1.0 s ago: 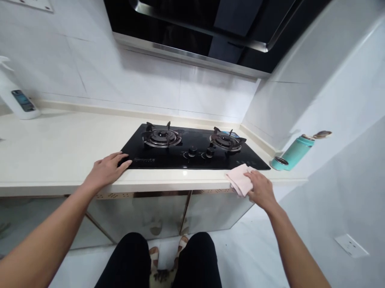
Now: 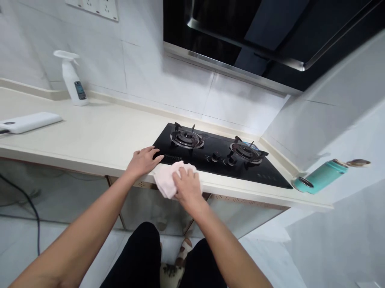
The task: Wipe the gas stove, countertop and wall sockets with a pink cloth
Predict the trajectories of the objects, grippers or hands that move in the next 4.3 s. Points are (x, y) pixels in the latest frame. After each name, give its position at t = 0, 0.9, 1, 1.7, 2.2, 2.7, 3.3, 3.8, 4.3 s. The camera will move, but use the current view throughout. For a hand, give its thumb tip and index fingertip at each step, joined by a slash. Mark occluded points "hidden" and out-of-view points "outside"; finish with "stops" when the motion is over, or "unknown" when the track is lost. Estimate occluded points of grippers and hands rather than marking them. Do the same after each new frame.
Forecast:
pink cloth: (172, 178) (183, 178) (179, 172) (180, 178) (88, 166) (199, 184) (150, 176) (122, 168) (194, 164)
left hand: (162, 157)/(160, 151) (188, 169)/(187, 157) (202, 186)/(197, 167) (180, 197)/(190, 173) (96, 178)/(99, 157) (207, 192)/(211, 182) (151, 182)/(159, 177) (122, 173)/(124, 155) (213, 173)/(209, 163)
right hand: (176, 191)/(174, 176) (202, 158)/(197, 155) (211, 161)/(207, 159) (215, 167)/(212, 169) (210, 168)/(209, 170) (218, 165)/(213, 169) (216, 166)/(210, 170) (220, 163)/(212, 167) (223, 170)/(221, 173)

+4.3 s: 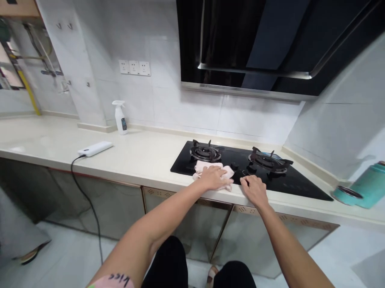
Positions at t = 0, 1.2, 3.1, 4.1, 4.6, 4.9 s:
pink cloth: (214, 174) (174, 182) (189, 197) (136, 186) (150, 196) (129, 171)
left hand: (233, 181)/(228, 173) (183, 183)/(178, 178) (189, 184)/(196, 192) (138, 175)/(140, 181) (153, 188)/(151, 187) (138, 170)/(126, 161)

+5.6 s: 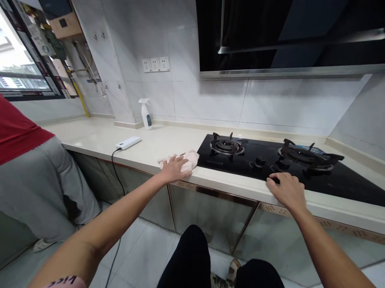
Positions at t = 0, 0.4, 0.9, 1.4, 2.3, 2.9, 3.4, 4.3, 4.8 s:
pink cloth: (183, 162) (189, 152) (197, 138) (198, 156) (195, 166) (210, 169) (155, 163) (236, 179) (184, 172)
left hand: (191, 171)/(188, 160) (197, 151)/(196, 149) (207, 136)/(206, 134) (202, 163)/(205, 159) (206, 178)/(203, 173) (218, 181)/(216, 174) (162, 162)/(160, 162) (235, 197)/(243, 182) (182, 177)/(185, 162)
right hand: (270, 178)/(271, 178) (269, 179)/(271, 179) (268, 180)/(271, 180) (269, 179)/(273, 180) (271, 179)/(274, 180) (272, 180)/(274, 180) (272, 177)/(272, 180) (271, 192)/(267, 183) (270, 190)/(267, 182)

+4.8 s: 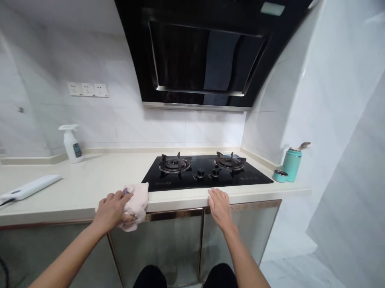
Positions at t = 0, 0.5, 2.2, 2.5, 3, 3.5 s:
pink cloth: (131, 206) (179, 197) (167, 201) (180, 196) (169, 197) (207, 196)
left hand: (129, 213)/(131, 194) (185, 214)/(188, 193) (168, 216)/(172, 198) (186, 204)/(188, 197) (153, 187)/(155, 182) (152, 183)/(151, 185)
right hand: (210, 197)/(208, 191) (212, 197)/(209, 191) (204, 268)/(202, 266) (175, 218)/(179, 199) (160, 214)/(156, 197) (210, 206)/(203, 195)

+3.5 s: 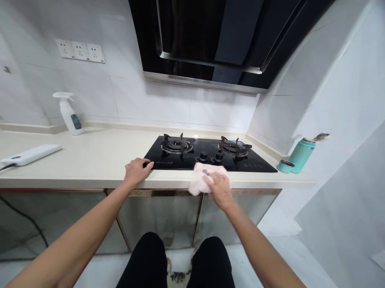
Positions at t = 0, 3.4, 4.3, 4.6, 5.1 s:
pink cloth: (206, 178) (228, 155) (192, 154) (191, 156) (192, 166)
right hand: (209, 188)/(202, 177) (226, 149)/(227, 150) (197, 155)/(194, 154) (185, 164)/(186, 159) (187, 173)/(191, 169)

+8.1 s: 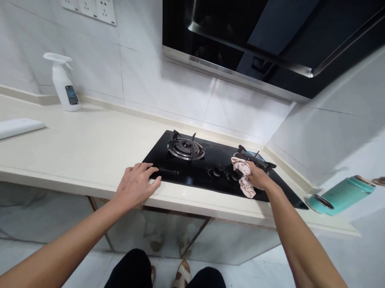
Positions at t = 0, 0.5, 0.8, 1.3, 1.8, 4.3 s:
pink cloth: (244, 174) (229, 163) (218, 159) (231, 172) (280, 220) hidden
right hand: (249, 176)/(243, 162) (224, 158)/(226, 155) (219, 154)/(223, 156) (232, 175)/(230, 170) (300, 215)/(289, 210) unknown

